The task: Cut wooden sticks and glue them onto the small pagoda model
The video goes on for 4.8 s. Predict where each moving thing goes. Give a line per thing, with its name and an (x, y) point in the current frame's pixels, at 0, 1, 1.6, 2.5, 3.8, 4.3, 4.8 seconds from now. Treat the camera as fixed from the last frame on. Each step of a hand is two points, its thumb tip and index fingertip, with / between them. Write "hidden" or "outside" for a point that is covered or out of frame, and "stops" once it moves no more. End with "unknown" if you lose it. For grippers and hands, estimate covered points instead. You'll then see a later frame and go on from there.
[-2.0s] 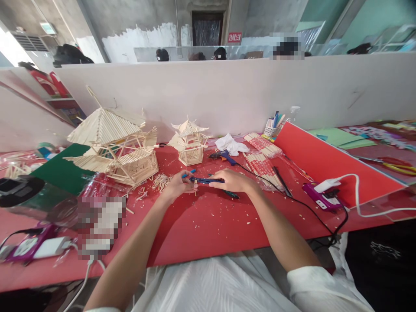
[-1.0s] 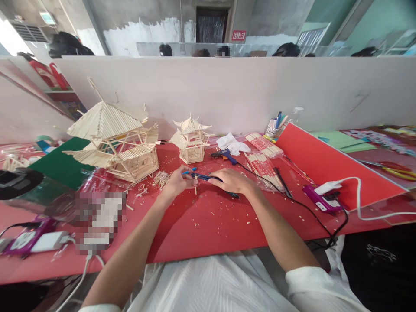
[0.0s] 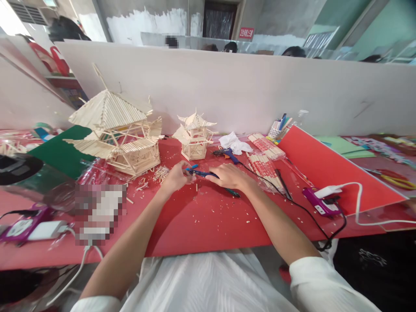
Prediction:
blue-handled cutters: (206, 174) (208, 170) (206, 170) (206, 170) (196, 170) (202, 164) (226, 161)
short wooden stick piece: (194, 177) (191, 174) (191, 175) (191, 176) (184, 175) (178, 170) (187, 172)
left hand: (197, 180)/(192, 169) (197, 178)/(188, 167) (196, 177)/(188, 168) (197, 178)/(189, 169) (189, 178)/(181, 169) (181, 172)/(179, 169) (189, 174)/(189, 173)
right hand: (206, 176)/(213, 177) (203, 175)/(209, 177) (203, 174)/(209, 176) (204, 175)/(209, 175) (195, 172)/(205, 177) (201, 168)/(212, 168) (223, 165)/(231, 160)

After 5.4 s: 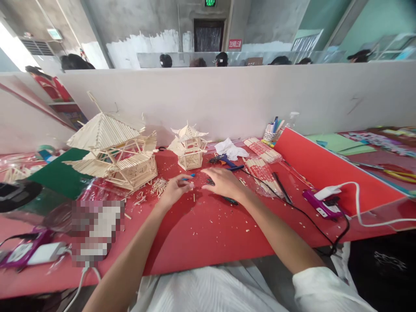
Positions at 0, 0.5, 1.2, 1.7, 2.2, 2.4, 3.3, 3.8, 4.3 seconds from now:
left hand: (196, 185)/(193, 180) (196, 184)/(193, 179) (194, 194)/(199, 184) (196, 187)/(196, 179) (191, 186)/(195, 180) (191, 189)/(195, 186) (189, 190)/(193, 189) (192, 184)/(193, 185) (191, 187)/(193, 189)
right hand: (203, 186)/(201, 173) (193, 189)/(191, 183) (200, 185)/(197, 182) (194, 186)/(195, 183) (193, 191)/(194, 190) (194, 192)/(194, 192) (193, 188)/(194, 187) (192, 188)/(194, 186) (191, 192)/(194, 191)

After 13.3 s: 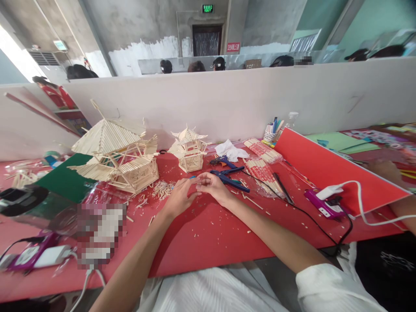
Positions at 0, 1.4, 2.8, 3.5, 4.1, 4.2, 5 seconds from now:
wrapped pair of wooden chopsticks: hidden hidden (248, 165) (249, 162) (250, 158) (252, 156) (223, 164)
left hand: (200, 192)/(200, 182) (199, 192)/(199, 181) (197, 195)/(197, 190) (198, 198)/(198, 194) stops
right hand: (195, 188)/(198, 180) (195, 187)/(198, 180) (251, 170)/(251, 169) unknown

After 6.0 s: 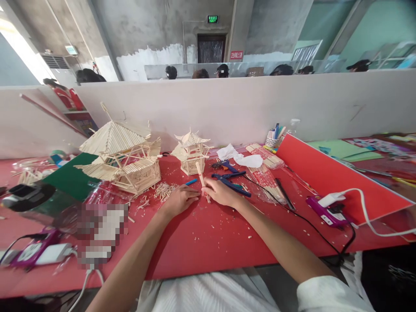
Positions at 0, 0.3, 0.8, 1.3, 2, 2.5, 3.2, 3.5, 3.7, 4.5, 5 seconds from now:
wrapped pair of wooden chopsticks: (203, 182) (201, 182) (202, 182) (201, 181) (205, 178) (210, 179) (202, 181) (193, 186) (191, 184) (190, 182) (186, 180)
left hand: (198, 198)/(202, 197) (198, 199)/(203, 198) (197, 200)/(201, 199) (199, 199)/(204, 199) (197, 200)/(203, 201) (198, 201)/(203, 198) (198, 198)/(202, 197) (195, 187)/(197, 184) (185, 178)/(186, 178) (191, 182)/(189, 181) (183, 176)/(180, 175)
right hand: (202, 187)/(206, 191) (202, 190)/(204, 194) (202, 190)/(205, 193) (202, 190)/(204, 194) (203, 187)/(204, 188) (206, 181)/(205, 187) (201, 187)/(203, 197) (199, 194)/(200, 199) (199, 192)/(201, 196) (200, 189)/(201, 194) (201, 188)/(202, 191)

